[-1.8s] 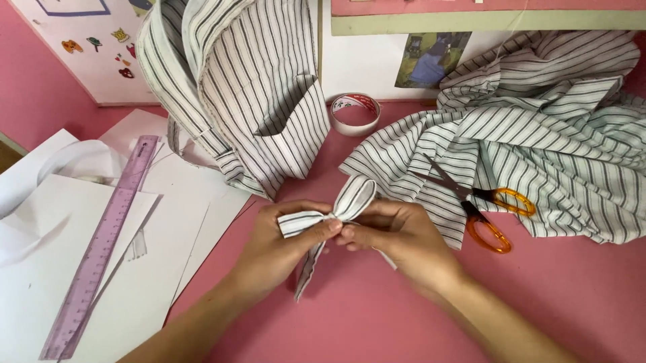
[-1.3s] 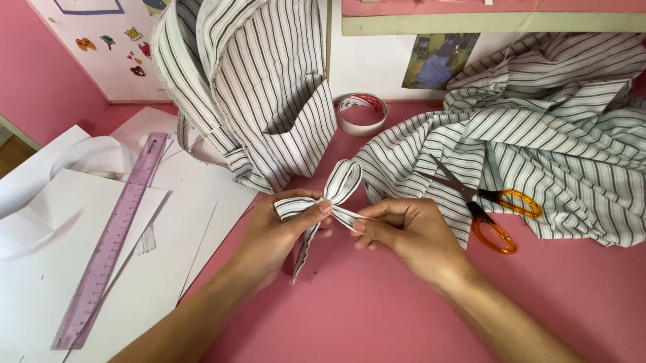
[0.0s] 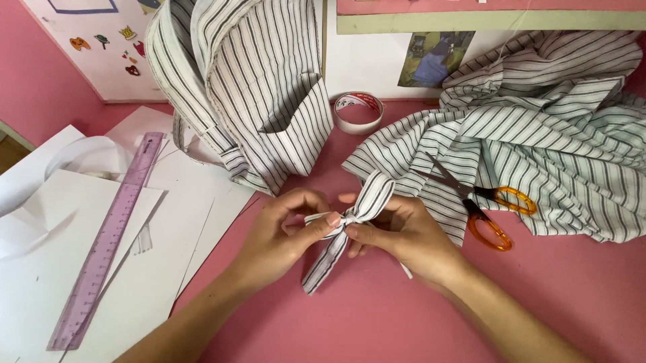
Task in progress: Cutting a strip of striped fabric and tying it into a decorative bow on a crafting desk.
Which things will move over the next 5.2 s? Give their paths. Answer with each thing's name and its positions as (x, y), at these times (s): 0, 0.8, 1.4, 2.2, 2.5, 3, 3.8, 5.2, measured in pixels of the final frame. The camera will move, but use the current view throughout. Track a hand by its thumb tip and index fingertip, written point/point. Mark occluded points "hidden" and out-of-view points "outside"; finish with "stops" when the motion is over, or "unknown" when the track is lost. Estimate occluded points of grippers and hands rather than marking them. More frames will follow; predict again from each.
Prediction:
striped fabric bow: (345, 219) (345, 239) (349, 219) (371, 196) (372, 195) (360, 210) (349, 259) (344, 240)
left hand: (341, 218)/(334, 222) (341, 234)/(326, 255) (320, 201)/(325, 209) (349, 244)/(347, 242) (349, 242)/(347, 241) (305, 199)/(316, 189) (344, 240)/(347, 236) (338, 224)/(334, 228)
right hand: (343, 229)/(338, 209) (342, 254)/(335, 236) (349, 230)/(347, 218) (362, 205)/(366, 192) (363, 202)/(365, 188) (368, 203)/(348, 205) (355, 241)/(345, 246) (345, 248)/(343, 227)

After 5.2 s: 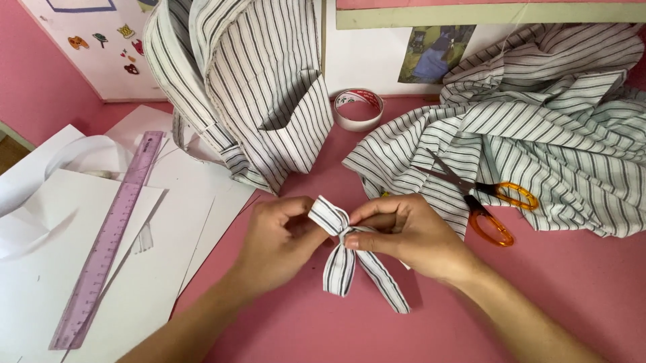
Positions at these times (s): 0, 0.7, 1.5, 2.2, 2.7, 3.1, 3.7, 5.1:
striped fabric bow: (345, 237) (345, 217) (347, 225) (358, 238) (349, 229) (350, 226) (349, 224) (331, 205)
left hand: (340, 221)/(336, 225) (338, 218)/(341, 218) (342, 221)/(341, 229) (353, 231)/(352, 226) (344, 222)/(352, 194) (323, 227)/(335, 183) (343, 222)/(343, 213) (333, 213)/(326, 186)
right hand: (346, 246)/(344, 224) (346, 233)/(343, 211) (346, 231)/(344, 214) (352, 221)/(344, 219) (352, 225)/(339, 202) (357, 233)/(349, 200) (352, 228)/(356, 204) (351, 212)/(375, 214)

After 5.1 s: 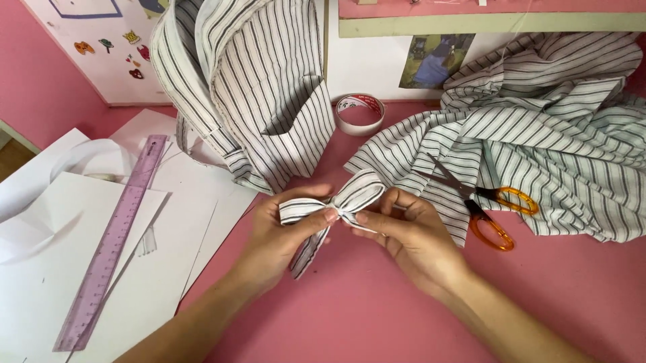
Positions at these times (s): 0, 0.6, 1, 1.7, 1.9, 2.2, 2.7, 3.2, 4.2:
striped fabric bow: (334, 209) (312, 189) (302, 182) (353, 205) (355, 205) (397, 172) (384, 178) (382, 178) (344, 210)
small striped fabric backpack: (251, 95) (251, 95) (251, 95) (251, 95) (251, 95) (251, 95) (251, 95) (250, 91) (315, 117)
left hand: (337, 217)/(329, 190) (316, 194)/(306, 171) (303, 189)/(292, 159) (347, 227)/(348, 184) (352, 228)/(354, 215) (349, 236)/(351, 222) (291, 186)/(295, 172) (244, 162)/(237, 153) (300, 228)/(312, 215)
right hand: (354, 216)/(378, 218) (358, 209)/(353, 214) (395, 180)/(386, 184) (342, 217)/(346, 210) (348, 215)/(353, 202) (388, 180)/(394, 172) (384, 179)/(385, 191) (383, 190)/(383, 180) (347, 226)/(361, 226)

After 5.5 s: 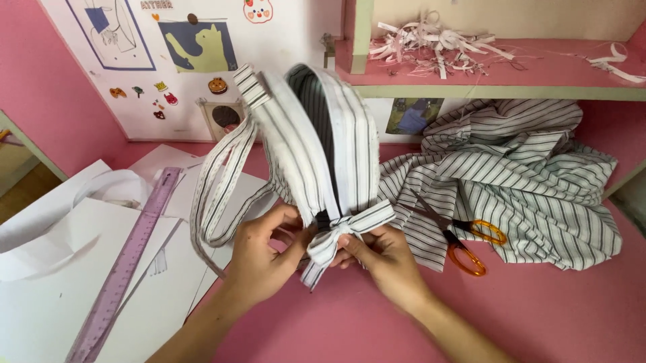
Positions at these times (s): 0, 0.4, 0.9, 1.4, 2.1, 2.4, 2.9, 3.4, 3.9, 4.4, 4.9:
left hand: (316, 230)/(309, 230) (306, 227)/(304, 230) (332, 270)/(336, 221) (336, 237)/(331, 227) (334, 235)/(330, 222) (334, 236)/(325, 222) (331, 232)/(322, 229) (336, 240)/(327, 227) (329, 245)/(330, 227) (331, 240)/(328, 226) (327, 239)/(320, 225)
right hand: (342, 238)/(336, 244) (342, 239)/(335, 240) (344, 239)/(340, 236) (339, 240)/(333, 243) (344, 235)/(335, 240) (345, 235)/(335, 238) (338, 236)/(333, 246) (342, 233)/(337, 241) (343, 231)/(338, 239) (339, 233)/(334, 242) (336, 246)/(348, 224)

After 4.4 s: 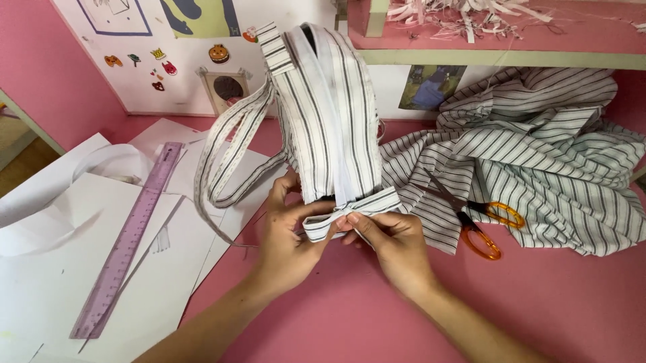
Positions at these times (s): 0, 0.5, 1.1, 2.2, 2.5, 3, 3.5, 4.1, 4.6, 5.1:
striped fabric bow: (346, 210) (340, 209) (342, 209) (351, 208) (349, 211) (308, 192) (317, 235) stops
small striped fabric backpack: (325, 119) (324, 122) (321, 129) (328, 123) (324, 124) (284, 106) (290, 109) stops
white thread spool with yellow ends: hidden hidden (407, 230) (394, 219) (390, 216) (395, 211) (394, 213) (407, 232) (425, 247) (417, 250)
left hand: (340, 221)/(337, 205) (336, 219)/(328, 205) (337, 220)/(327, 205) (322, 229)/(328, 201) (323, 228)/(333, 205) (284, 200)/(295, 179) (312, 200)/(317, 184) (363, 254)/(370, 259) (364, 260)/(359, 258) (408, 287)/(404, 276)
right hand: (348, 213)/(342, 223) (345, 227)/(359, 203) (450, 206)/(445, 199) (396, 232)/(391, 208) (397, 233)/(391, 209) (402, 225)/(400, 204) (398, 230)/(388, 208) (392, 239)/(390, 235) (400, 218)/(399, 233) (399, 220)/(397, 231)

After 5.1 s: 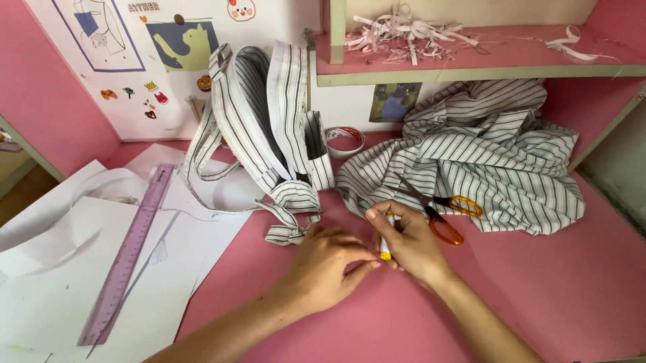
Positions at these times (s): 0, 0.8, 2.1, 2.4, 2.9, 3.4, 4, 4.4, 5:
white thread spool with yellow ends: (387, 237) hidden hidden hidden hidden (373, 250) stops
thin sewing needle: (297, 288) (297, 288) (297, 288) (300, 287) hidden hidden (358, 221) hidden hidden
left hand: (380, 267)/(377, 259) (345, 263)/(338, 260) (294, 273)/(296, 271) (282, 282)/(287, 287) (311, 264)/(312, 260) (337, 231)/(347, 217) (341, 227)/(344, 218) (344, 231)/(350, 221) (344, 233)/(341, 210)
right hand: (369, 212)/(368, 222) (356, 231)/(334, 210) (342, 241)/(338, 241) (346, 236)/(341, 236) (349, 233)/(343, 231) (365, 219)/(361, 218) (360, 224)/(357, 221) (355, 233)/(350, 230) (360, 233)/(356, 234)

